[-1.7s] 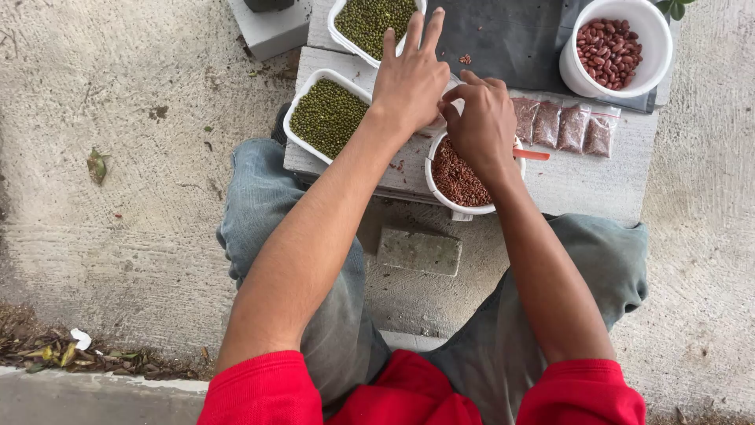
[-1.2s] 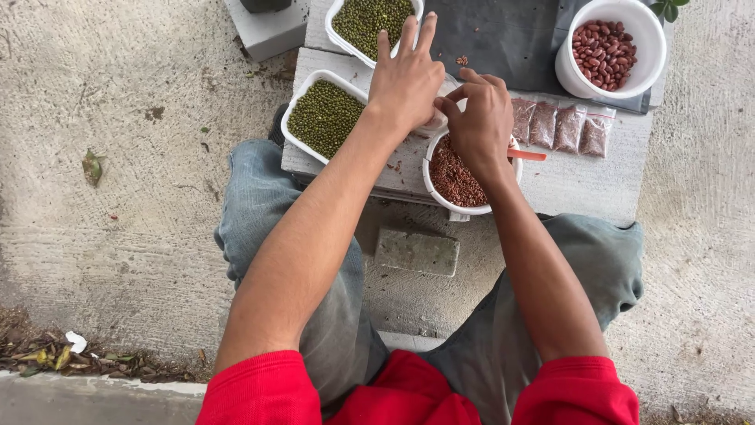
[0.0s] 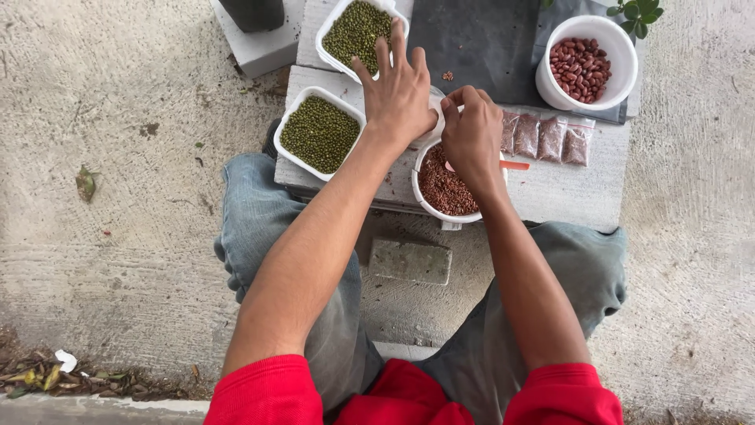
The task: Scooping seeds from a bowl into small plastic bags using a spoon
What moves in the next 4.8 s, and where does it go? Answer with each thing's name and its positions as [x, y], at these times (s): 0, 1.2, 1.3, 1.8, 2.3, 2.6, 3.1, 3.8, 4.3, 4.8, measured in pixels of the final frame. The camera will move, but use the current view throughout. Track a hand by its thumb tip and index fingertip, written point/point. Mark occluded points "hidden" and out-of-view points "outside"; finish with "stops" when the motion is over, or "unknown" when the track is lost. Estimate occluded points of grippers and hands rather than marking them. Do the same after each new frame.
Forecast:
small clear zip bag: hidden hidden hidden hidden [436, 103] [437, 97] [464, 68] [513, 101] [490, 147] [480, 169]
left hand: [419, 102]/[410, 65] [433, 105]/[407, 61] [433, 103]/[406, 60] [433, 104]/[407, 58] [396, 96]/[395, 72] [414, 106]/[421, 93] [425, 108]/[425, 97] [508, 116]/[518, 67] [500, 124]/[502, 140] [502, 150]/[506, 162]
right hand: [448, 103]/[451, 109] [447, 106]/[446, 109] [447, 107]/[445, 109] [449, 99]/[449, 101] [442, 107]/[447, 111] [453, 96]/[452, 97] [492, 66]/[489, 60] [541, 120]/[535, 107] [535, 137]/[545, 107] [508, 156]/[510, 142]

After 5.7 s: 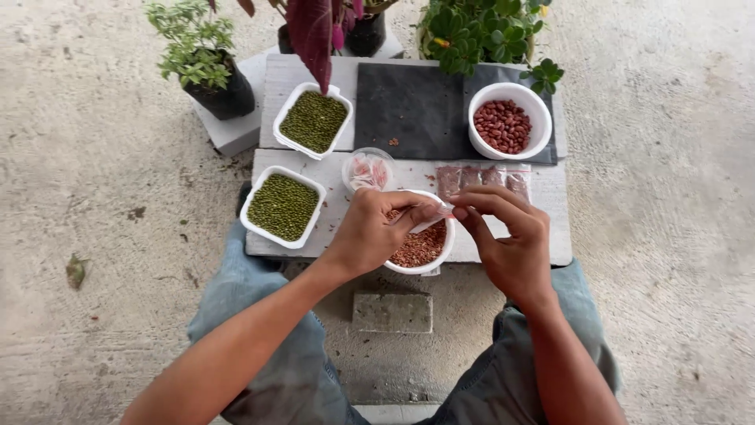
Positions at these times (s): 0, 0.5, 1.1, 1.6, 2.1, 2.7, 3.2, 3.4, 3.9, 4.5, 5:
small clear zip bag: [432, 217] [412, 212] [408, 228] [417, 237] [409, 229] [424, 235] [410, 212] [391, 210] [395, 210] [389, 196] [396, 217]
left hand: [435, 208]/[441, 208] [420, 209]/[423, 206] [404, 202]/[431, 203] [421, 218]/[443, 205] [444, 251]/[438, 199] [433, 239]/[439, 209] [413, 218]/[416, 193] [414, 214]/[405, 181] [416, 222]/[406, 174] [401, 210]/[398, 160] [397, 227]/[401, 182]
right hand: [457, 204]/[452, 198] [425, 214]/[423, 201] [422, 215]/[422, 212] [419, 233]/[427, 224] [421, 255]/[423, 230] [402, 286]/[404, 213] [404, 257]/[400, 216] [441, 209]/[442, 191] [455, 222]/[457, 205] [440, 230]/[441, 209] [445, 208]/[442, 207]

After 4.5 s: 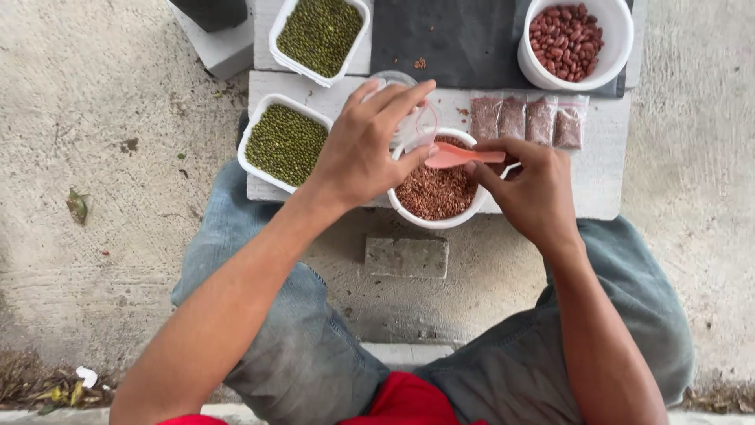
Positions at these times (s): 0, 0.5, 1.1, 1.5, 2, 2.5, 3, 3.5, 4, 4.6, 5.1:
pink-orange plastic spoon: [465, 156] [466, 163] [465, 154] [472, 151] [518, 135] [499, 143] [514, 135] [466, 153] [505, 143] [490, 140] [503, 132]
small clear zip bag: [416, 128] [424, 154] [419, 148] [415, 142] [425, 147] [429, 149] [430, 141] [429, 139] [428, 143] [431, 147] [430, 141]
left hand: [429, 146]/[432, 80] [423, 166]/[434, 110] [423, 164]/[429, 106] [422, 151]/[422, 99] [431, 158]/[429, 104] [441, 162]/[436, 105] [437, 156]/[434, 98] [432, 155]/[432, 100] [429, 155]/[429, 102] [442, 158]/[437, 106] [439, 154]/[432, 103]
right hand: [475, 172]/[478, 146] [485, 144]/[480, 144] [480, 138]/[477, 139] [493, 130]/[479, 140] [552, 115]/[534, 119] [517, 130]/[511, 125] [550, 119]/[535, 119] [477, 137]/[471, 138] [550, 108]/[520, 121] [523, 125]/[508, 125] [548, 120]/[526, 120]

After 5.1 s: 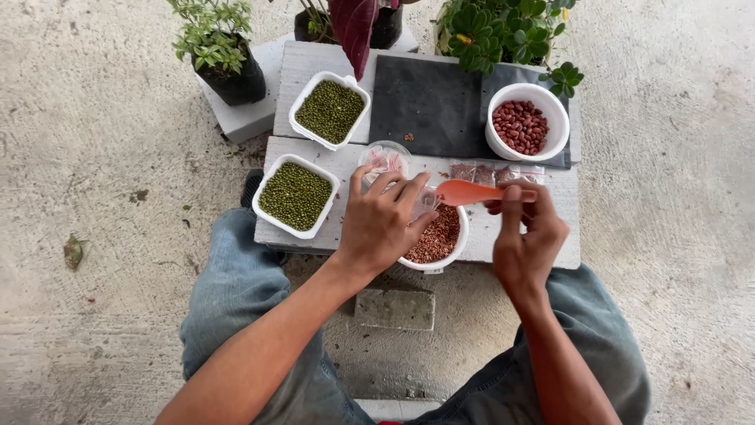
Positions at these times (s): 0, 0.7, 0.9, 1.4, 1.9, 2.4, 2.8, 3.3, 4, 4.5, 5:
pink-orange plastic spoon: [481, 192] [487, 195] [473, 198] [458, 209] [460, 206] [466, 212] [488, 208] [469, 210] [473, 216] [448, 214] [461, 204]
small clear zip bag: [425, 201] [423, 201] [426, 200] [414, 181] [414, 193] [415, 202] [419, 210] [424, 218] [423, 204] stops
left hand: [432, 211]/[426, 171] [433, 208]/[429, 170] [435, 209]/[432, 173] [426, 196]/[416, 154] [423, 207]/[417, 164] [422, 214]/[418, 171] [425, 223]/[423, 181] [439, 227]/[431, 189] [432, 214]/[425, 174] stops
right hand: [515, 185]/[499, 185] [527, 186]/[505, 187] [496, 198]/[486, 192] [482, 194]/[472, 199] [476, 197]/[473, 199] [491, 202]/[480, 209] [521, 196]/[505, 203] [497, 204]/[490, 205] [499, 201]/[496, 205] [461, 201]/[459, 207] [476, 193]/[475, 198]

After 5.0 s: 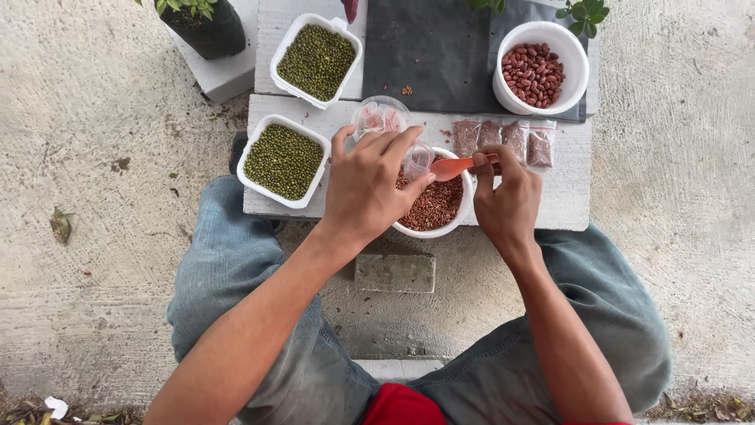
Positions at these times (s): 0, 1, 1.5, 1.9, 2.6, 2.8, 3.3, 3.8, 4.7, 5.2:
pink-orange plastic spoon: [461, 164] [498, 159] [491, 157] [473, 163] [437, 181] [425, 182] [453, 170] [455, 174] [479, 161] [484, 159]
small clear zip bag: [416, 161] [415, 163] [423, 170] [423, 173] [406, 153] [405, 148] [410, 155] [413, 160] [431, 171] [419, 165]
left hand: [425, 174]/[420, 128] [422, 174]/[420, 130] [435, 186]/[429, 138] [436, 184]/[430, 136] [416, 166]/[410, 113] [413, 164]/[408, 111] [420, 168]/[415, 118] [421, 172]/[418, 125] [432, 183]/[433, 140] [421, 174]/[420, 132]
right hand: [479, 151]/[477, 157] [535, 141]/[516, 151] [526, 142]/[511, 147] [493, 160]/[488, 160] [458, 169]/[453, 172] [436, 175]/[433, 173] [472, 160]/[474, 164] [475, 161]/[471, 166] [512, 148]/[508, 153] [515, 144]/[511, 148]

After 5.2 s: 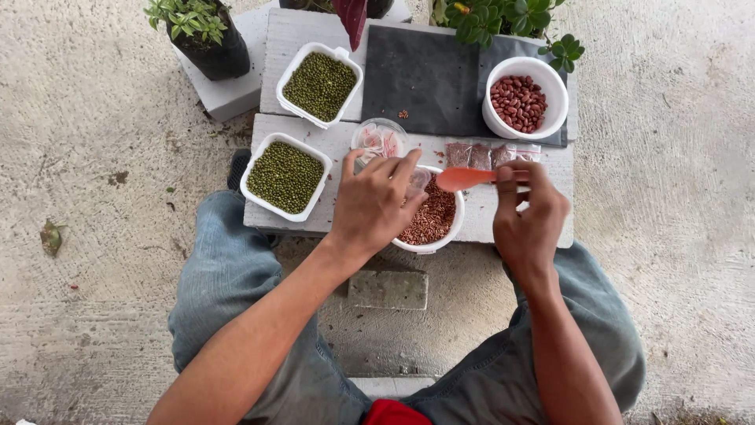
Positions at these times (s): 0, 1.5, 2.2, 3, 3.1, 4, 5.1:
pink-orange plastic spoon: [478, 177] [487, 173] [462, 171] [454, 183] [449, 189] [462, 181] [451, 186]
right hand: [506, 164]/[502, 168] [519, 160]/[503, 168] [484, 169]/[478, 168] [468, 172]/[469, 174] [462, 179]/[460, 182] [487, 174]/[485, 174] [466, 174]/[466, 177]

